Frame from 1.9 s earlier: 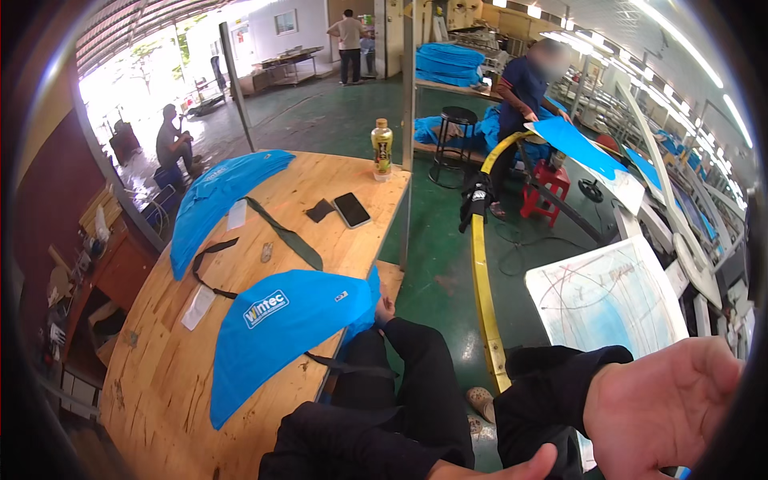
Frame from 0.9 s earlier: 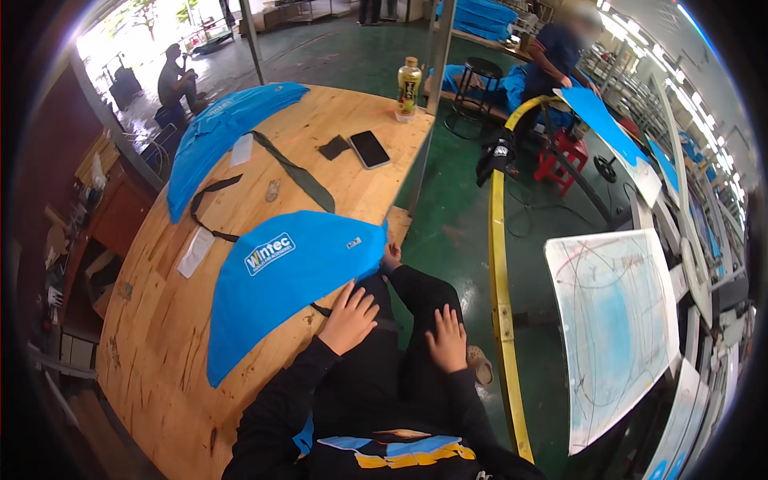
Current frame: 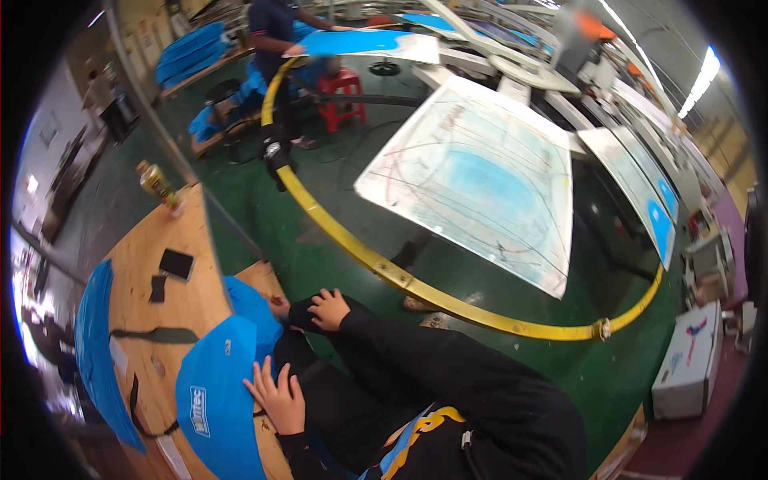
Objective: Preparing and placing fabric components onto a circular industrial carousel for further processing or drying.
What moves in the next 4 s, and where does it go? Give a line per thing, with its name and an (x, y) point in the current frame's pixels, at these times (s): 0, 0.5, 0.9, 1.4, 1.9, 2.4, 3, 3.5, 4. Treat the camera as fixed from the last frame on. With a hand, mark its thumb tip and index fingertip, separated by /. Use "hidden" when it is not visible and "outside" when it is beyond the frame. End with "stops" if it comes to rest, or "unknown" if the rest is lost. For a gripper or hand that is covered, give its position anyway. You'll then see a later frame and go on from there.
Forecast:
left hand: (291, 379)/(286, 368) (285, 378)/(267, 361) (288, 379)/(272, 362) stops
right hand: (314, 321)/(312, 310) (313, 320)/(312, 310) (312, 321)/(312, 311) (314, 320)/(313, 310) (314, 320)/(313, 311) (315, 318)/(314, 308) (303, 308)/(299, 295) (182, 293)/(167, 273) (150, 366)/(139, 361)

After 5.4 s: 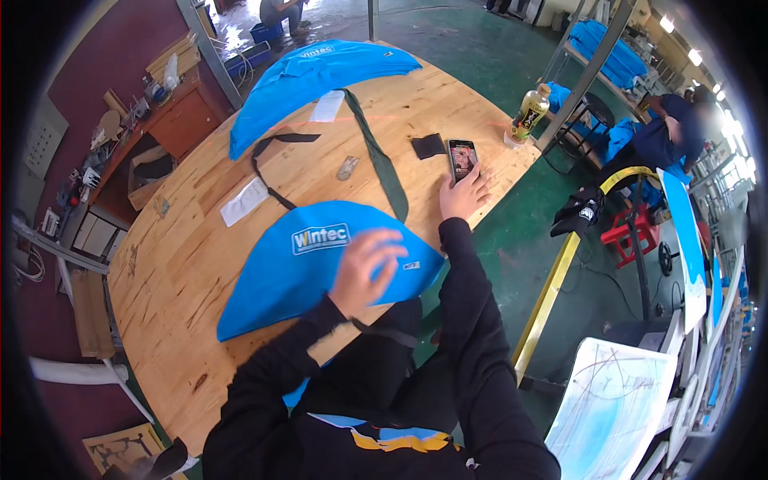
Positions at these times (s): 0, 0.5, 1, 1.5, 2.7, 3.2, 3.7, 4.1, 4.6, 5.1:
stack of blue Wintec fabric panels: (306, 82) (311, 86) (315, 107) (333, 126) (351, 126) (341, 128) (346, 125) (349, 126) (341, 130) (340, 129)
dark green fabric strip: (378, 156) (378, 156) (370, 122) (393, 87) (366, 93) (363, 83) (363, 91) (332, 99) (334, 95) (334, 90)
left hand: (392, 259)/(397, 254) (296, 77)/(288, 68) (286, 72)/(273, 76) (301, 86)/(287, 90) (319, 49)/(331, 42) (308, 53)/(314, 64) (310, 42)/(317, 46) (264, 70)/(269, 71) (240, 77)/(242, 79) (292, 77)/(290, 77)
right hand: (447, 176)/(479, 162) (386, 192)/(395, 187) (413, 182)/(405, 169) (420, 123)/(403, 103) (309, 61)/(306, 55) (320, 54)/(320, 54) (324, 63)/(318, 57) (356, 96)/(359, 98) (384, 63)/(381, 73) (327, 57)/(323, 59)

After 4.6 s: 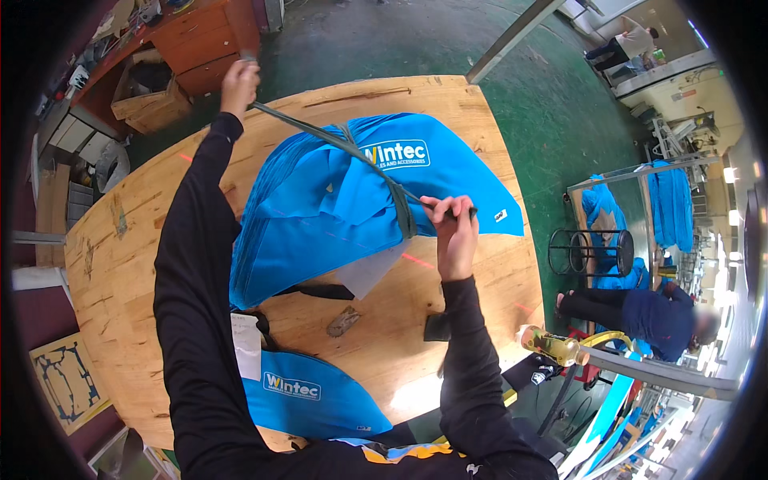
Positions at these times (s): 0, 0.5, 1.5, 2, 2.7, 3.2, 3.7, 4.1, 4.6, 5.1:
dark green fabric strip: (378, 172) (380, 170) (407, 152) (399, 145) (395, 161) (379, 153) (400, 160) (395, 163) (391, 173) (398, 172)
left hand: (256, 64)/(258, 64) (325, 135)/(323, 129) (408, 155)/(408, 145) (401, 138)/(397, 126) (371, 108)/(364, 102) (319, 94)/(341, 73) (373, 116)/(372, 113) (343, 115)/(343, 115) (386, 131)/(394, 131) (389, 137)/(400, 126)
right hand: (470, 196)/(456, 210) (396, 125)/(391, 112) (454, 132)/(449, 121) (394, 169)/(398, 159) (427, 172)/(429, 172) (399, 175)/(405, 172) (415, 170)/(418, 161) (423, 161)/(421, 168) (411, 135)/(412, 135) (407, 172)/(414, 169)

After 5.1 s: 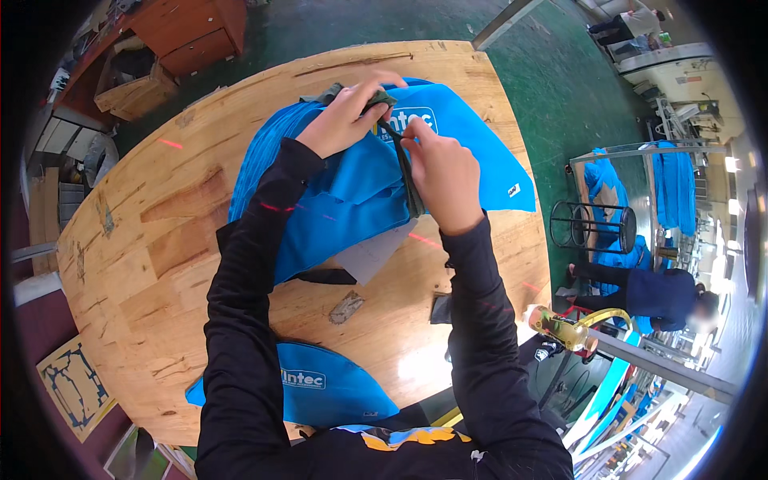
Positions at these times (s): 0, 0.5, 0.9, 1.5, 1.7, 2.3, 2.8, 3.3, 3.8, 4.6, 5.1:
stack of blue Wintec fabric panels: (372, 176) (365, 177) (362, 178) stops
dark green fabric strip: (397, 144) (408, 145) (402, 149) (400, 147) (392, 140) (383, 127) (382, 116) (389, 113) (388, 112) (392, 123) (385, 128)
left hand: (386, 104)/(398, 91) (400, 141)/(402, 130) (391, 129)/(391, 124) (390, 124)/(391, 120) (373, 114)/(368, 106) (349, 83)/(348, 88) (374, 95)/(374, 87) (376, 103)/(372, 96) (378, 101)/(373, 93) (376, 103)/(374, 96) (370, 107)/(374, 98)
right hand: (409, 144)/(416, 140) (418, 134)/(421, 134) (419, 160)/(423, 160) (404, 144)/(415, 146) (401, 143)/(410, 148) (410, 100)/(402, 111) (389, 85)/(388, 93) (395, 92)/(391, 87) (398, 88)/(393, 87) (390, 94)/(381, 93) (391, 105)/(384, 103)

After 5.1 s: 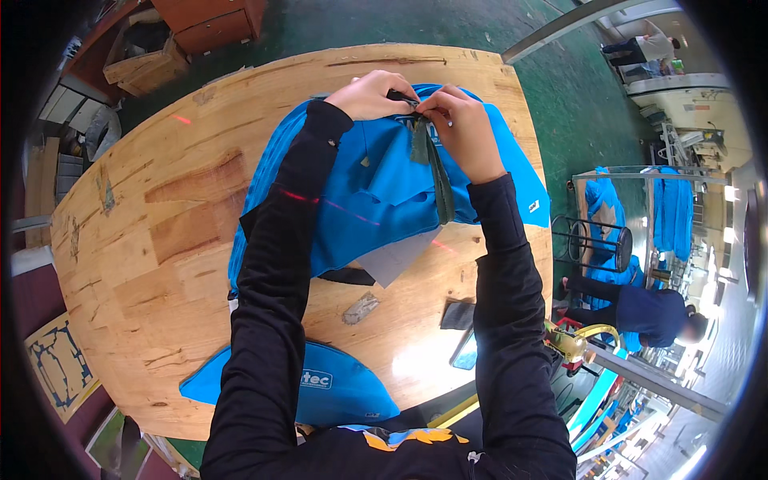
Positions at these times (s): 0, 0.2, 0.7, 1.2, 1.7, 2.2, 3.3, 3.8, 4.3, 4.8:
dark green fabric strip: (422, 132) (422, 131) (416, 120) (416, 119) (413, 119) (410, 118) (425, 158) (424, 151) (405, 124) (402, 117)
left hand: (406, 108)/(409, 100) (405, 110)/(409, 100) (417, 91)/(416, 94) (421, 96)/(425, 97) (417, 93)/(412, 91) (399, 63)/(401, 66) (417, 149)/(422, 142) (403, 138)/(418, 123) (391, 95)/(397, 83) (379, 88)/(399, 77)
right hand: (430, 111)/(425, 108) (425, 114)/(425, 108) (430, 111)/(437, 111) (427, 114)/(429, 108) (421, 121)/(425, 119) (403, 170)/(415, 146) (433, 150)/(424, 140) (450, 157)/(442, 144) (424, 114)/(415, 96) (420, 119)/(409, 98)

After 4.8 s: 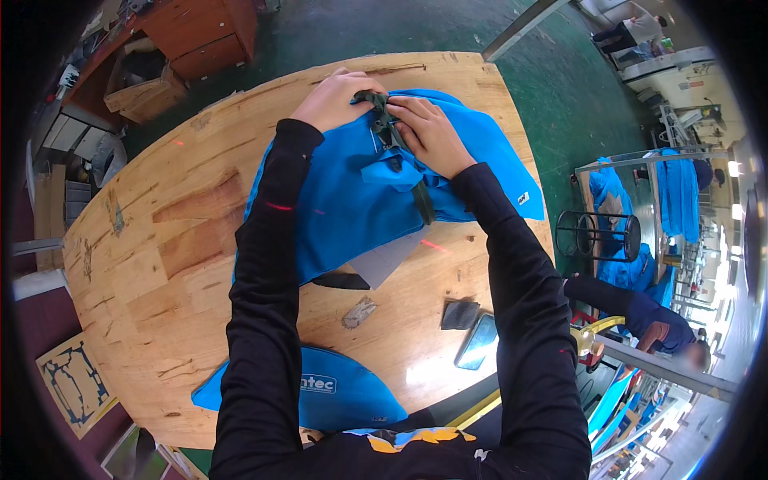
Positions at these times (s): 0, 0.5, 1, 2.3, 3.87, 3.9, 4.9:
stack of blue Wintec fabric panels: (380, 184) (382, 184) (383, 184) (377, 161) stops
dark green fabric strip: (385, 126) (385, 128) (386, 123) (422, 206) stops
single blue Wintec fabric panel: hidden hidden hidden outside outside outside (306, 395)
left hand: (361, 101)/(378, 88) (366, 108)/(370, 96) (364, 92)/(375, 80) (485, 468)/(493, 472) (217, 447)/(216, 437) (202, 438)/(204, 429) (189, 366)/(190, 360)
right hand: (400, 126)/(388, 107) (402, 128)/(388, 111) (394, 121)/(382, 108) outside outside/(469, 476) (461, 476)/(464, 471) (409, 415)/(417, 413)

